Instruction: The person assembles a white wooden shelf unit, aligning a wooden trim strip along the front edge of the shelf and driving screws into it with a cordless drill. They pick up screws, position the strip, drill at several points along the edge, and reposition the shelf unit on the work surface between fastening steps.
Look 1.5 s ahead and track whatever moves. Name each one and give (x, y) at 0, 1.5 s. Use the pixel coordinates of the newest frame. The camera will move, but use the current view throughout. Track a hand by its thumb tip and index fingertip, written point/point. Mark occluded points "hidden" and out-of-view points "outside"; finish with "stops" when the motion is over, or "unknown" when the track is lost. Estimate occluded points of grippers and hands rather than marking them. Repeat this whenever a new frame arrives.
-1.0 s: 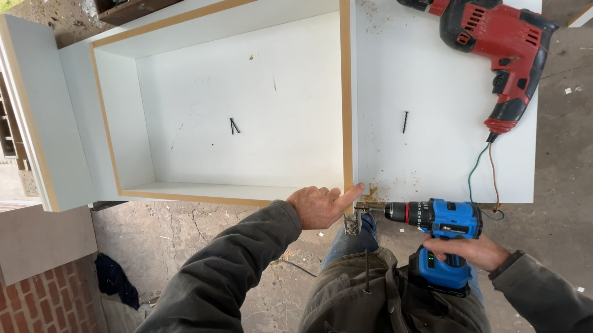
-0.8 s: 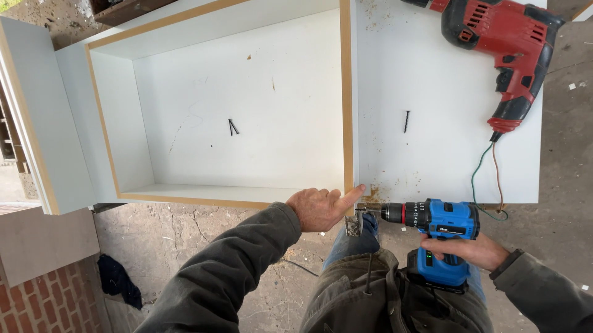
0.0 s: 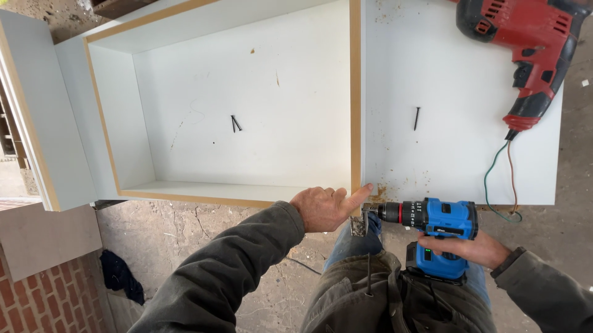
blue cordless drill: (442, 227) (502, 256)
black screw: (417, 118) (394, 213)
left hand: (349, 207)/(369, 186) (400, 218)/(403, 212)
right hand: (424, 241)/(424, 238) (479, 264)/(471, 249)

